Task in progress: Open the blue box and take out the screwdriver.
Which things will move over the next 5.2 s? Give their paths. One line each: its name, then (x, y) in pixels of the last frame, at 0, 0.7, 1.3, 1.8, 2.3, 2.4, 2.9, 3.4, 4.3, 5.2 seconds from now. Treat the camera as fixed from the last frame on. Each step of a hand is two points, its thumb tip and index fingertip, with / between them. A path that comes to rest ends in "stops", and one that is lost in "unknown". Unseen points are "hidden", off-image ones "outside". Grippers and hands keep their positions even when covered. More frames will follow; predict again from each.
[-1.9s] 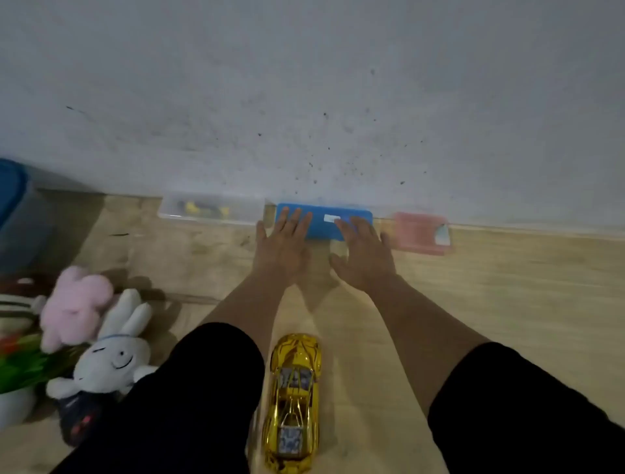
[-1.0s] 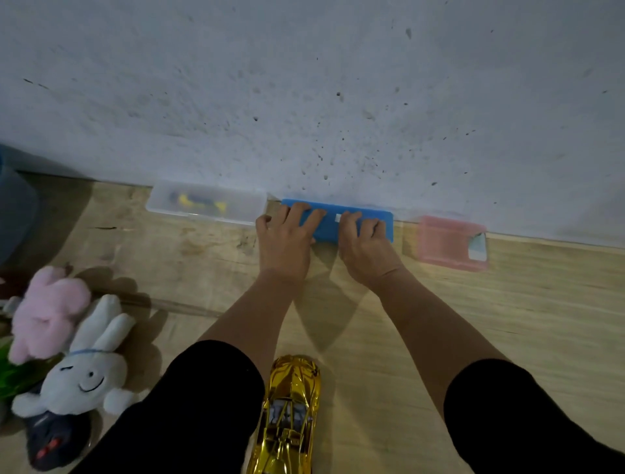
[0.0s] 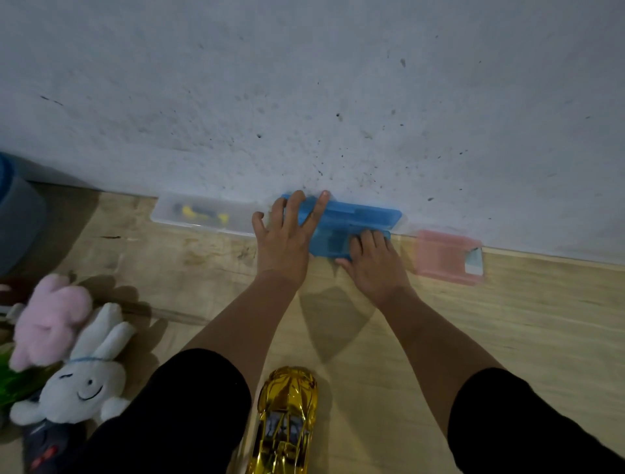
clear plastic box: (206, 214) (206, 214) (206, 214) (206, 214) (206, 214) (206, 214) (199, 221) (206, 229) (204, 220) (216, 217)
yellow and black screwdriver: (203, 214) (203, 214) (203, 214) (203, 214) (203, 214) (203, 214) (203, 214) (203, 214) (203, 214) (194, 236)
left hand: (300, 255)/(317, 191) (305, 258)/(320, 200) (299, 253)/(318, 211) (309, 250)/(314, 219) (213, 255)/(214, 219) (184, 244)/(184, 209) (186, 242)/(186, 212) (179, 239)/(181, 214) (156, 234)/(160, 183) (164, 226)/(157, 173)
right hand: (341, 254)/(360, 243) (315, 290)/(329, 277) (318, 286)/(328, 264) (336, 266)/(350, 239) (267, 253)/(276, 224) (234, 256)/(240, 223) (222, 244)/(215, 214) (231, 255)/(222, 221) (216, 207)/(213, 187) (197, 248)/(209, 223)

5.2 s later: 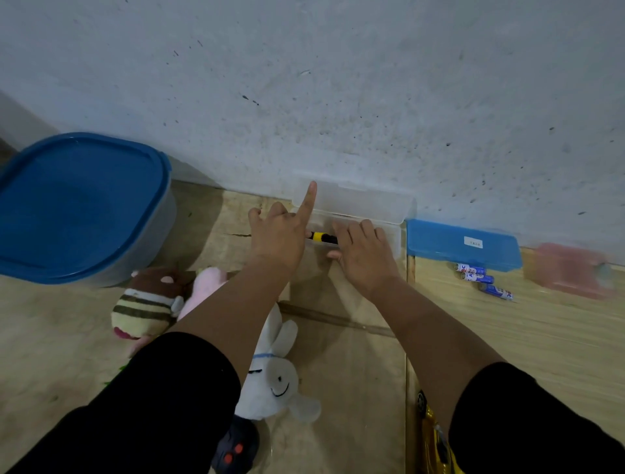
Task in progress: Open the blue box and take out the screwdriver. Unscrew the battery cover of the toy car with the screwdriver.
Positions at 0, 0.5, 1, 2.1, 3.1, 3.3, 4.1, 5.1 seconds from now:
yellow and black screwdriver: (325, 237) (344, 226) (552, 327) hidden hidden hidden hidden (619, 443)
gold toy car: (436, 440) (436, 440) (436, 440) (502, 442) (519, 442) (518, 442) (511, 433) (485, 413)
black battery cover: hidden hidden hidden hidden (541, 473) (538, 472) (532, 458) (510, 435)
left hand: (300, 226)/(309, 175) (308, 230)/(310, 172) (460, 353)/(447, 268) (557, 453)/(530, 373) (533, 451)/(544, 392) (545, 473)/(536, 400) outside/(517, 402) outside/(494, 390)
right hand: (330, 250)/(339, 225) (337, 246)/(357, 199) (523, 339)/(555, 291) outside/(559, 411) (560, 457)/(564, 383) (554, 455)/(567, 380) (550, 447)/(570, 378) (599, 433)/outside

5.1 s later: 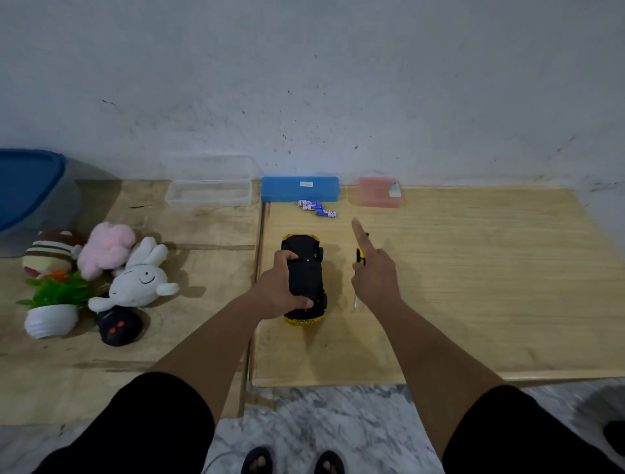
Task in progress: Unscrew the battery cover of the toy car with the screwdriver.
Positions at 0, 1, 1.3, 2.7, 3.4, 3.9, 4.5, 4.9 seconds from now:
yellow and black screwdriver: (360, 262) (331, 230) (331, 229) (312, 213) (305, 209) (306, 207) stops
gold toy car: (304, 279) (299, 276) (301, 275) (301, 275) (302, 271) (300, 270) (297, 266) (296, 264)
black battery cover: (305, 278) (300, 274) (302, 273) (302, 273) (303, 268) (301, 268) (298, 264) (297, 262)
left hand: (312, 303)/(296, 255) (308, 300)/(290, 250) (309, 300)/(291, 250) (309, 298)/(291, 251) (310, 295)/(293, 246) (309, 293)/(289, 246) (304, 289)/(286, 244) (305, 289)/(286, 241)
right hand: (357, 264)/(355, 218) (338, 226)/(362, 167) (339, 223)/(361, 166) (307, 201)/(303, 164) (293, 194)/(286, 165) (303, 194)/(295, 157) (293, 184)/(289, 158) (298, 183)/(292, 150)

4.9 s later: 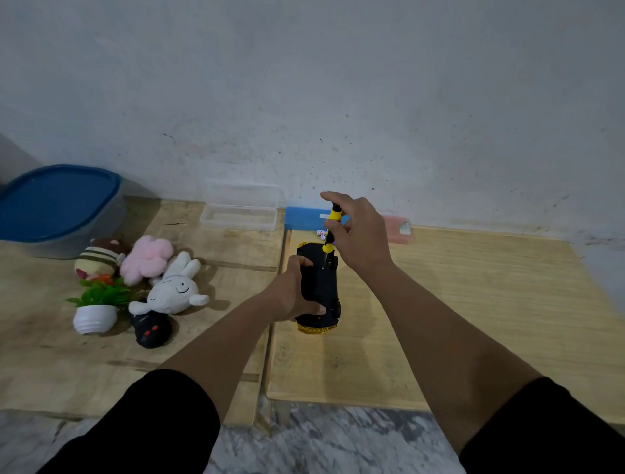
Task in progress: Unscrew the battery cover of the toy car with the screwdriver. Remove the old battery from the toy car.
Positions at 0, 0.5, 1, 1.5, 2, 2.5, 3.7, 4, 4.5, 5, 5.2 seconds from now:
yellow and black screwdriver: (331, 236) (334, 236) (330, 235) (325, 231) (361, 227) (363, 310) (386, 319) stops
gold toy car: (317, 287) (315, 289) (316, 289) (318, 286) (312, 284) (315, 294) (328, 300) (327, 297) (328, 272) (308, 256) (301, 246)
black battery cover: (318, 285) (316, 287) (317, 287) (319, 284) (312, 281) (315, 291) (361, 324) stops
blue AA battery: hidden hidden hidden hidden hidden hidden (328, 291) (327, 288) (323, 263) (297, 250) (292, 242)
blue AA battery: hidden hidden hidden hidden hidden hidden (327, 298) (326, 296) (326, 270) (305, 254) (299, 244)
blue AA battery: hidden hidden hidden hidden hidden hidden (328, 306) (327, 303) (330, 277) (313, 257) (306, 248)
left hand: (324, 310)/(310, 267) (321, 312)/(309, 268) (321, 312)/(309, 268) (323, 309)/(311, 266) (318, 306)/(304, 261) (320, 316)/(309, 274) (334, 321)/(321, 266) (333, 319)/(318, 264) (336, 286)/(307, 228) (292, 272)/(301, 219) (289, 260)/(293, 213)
right hand: (328, 219)/(325, 192) (334, 220)/(332, 187) (320, 219)/(322, 194) (321, 219)/(325, 204) (357, 221)/(376, 186) (363, 314)/(369, 286) (370, 311)/(367, 305) (365, 304)/(359, 293) (336, 265)/(325, 247) (310, 242)/(297, 233) (303, 231)/(293, 226)

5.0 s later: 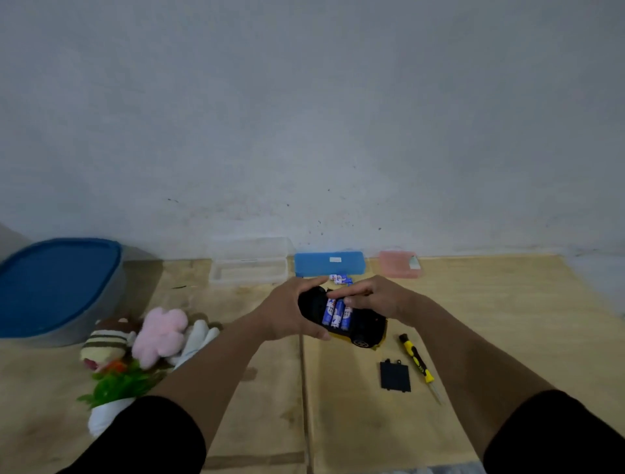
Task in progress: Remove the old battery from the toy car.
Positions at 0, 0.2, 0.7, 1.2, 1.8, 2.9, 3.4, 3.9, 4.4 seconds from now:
gold toy car: (342, 316) (331, 304) (325, 298) (329, 293) (325, 281) (323, 276) (324, 276) (324, 280) (331, 286)
blue AA battery: (329, 311) (321, 301) (316, 296) (321, 292) hidden hidden hidden hidden hidden
blue AA battery: (338, 314) (328, 303) (324, 298) (328, 297) (325, 281) (349, 265) (343, 263) (342, 268) hidden
blue AA battery: (347, 317) (337, 307) (332, 301) (336, 298) (333, 281) (332, 275) (333, 277) (335, 277) (375, 259)
left hand: (329, 336)/(327, 275) (322, 322)/(316, 270) (319, 317)/(312, 266) (327, 311)/(310, 264) (323, 301)/(305, 254) (323, 294)/(305, 253) (325, 297)/(307, 254) (325, 299)/(308, 259) (329, 306)/(309, 267)
right hand: (342, 300)/(327, 293) (330, 288)/(320, 284) (333, 280)/(320, 283) (319, 277)/(323, 280) (343, 264)/(325, 262) (342, 266)/(331, 261) (333, 264)/(332, 263) (320, 275)/(335, 267) (355, 254)/(365, 263)

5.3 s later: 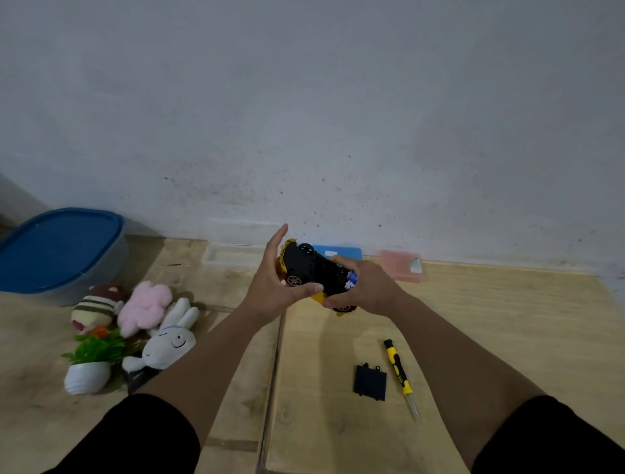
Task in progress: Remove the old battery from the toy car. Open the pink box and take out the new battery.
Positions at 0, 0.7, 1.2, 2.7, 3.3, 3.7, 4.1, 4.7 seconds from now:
pink plastic box: (401, 265) (401, 265) (401, 265) (400, 263) (405, 260) (407, 249) stops
gold toy car: (318, 275) (302, 372) (307, 371) (313, 328) (313, 328) hidden hidden hidden
blue AA battery: (351, 281) (362, 338) (372, 341) hidden hidden hidden hidden hidden
left hand: (321, 289)/(291, 226) (337, 340)/(303, 299) (331, 348)/(297, 312) (385, 272)/(385, 245) (385, 272)/(392, 235) (391, 272)/(391, 225) (392, 277)/(391, 226) (388, 273)/(391, 227)
right hand: (322, 302)/(323, 263) (344, 330)/(351, 293) (355, 331)/(362, 297) (414, 286)/(410, 268) (422, 250)/(415, 247) (397, 274)/(401, 264) (387, 268)/(389, 262) (396, 272)/(391, 265)

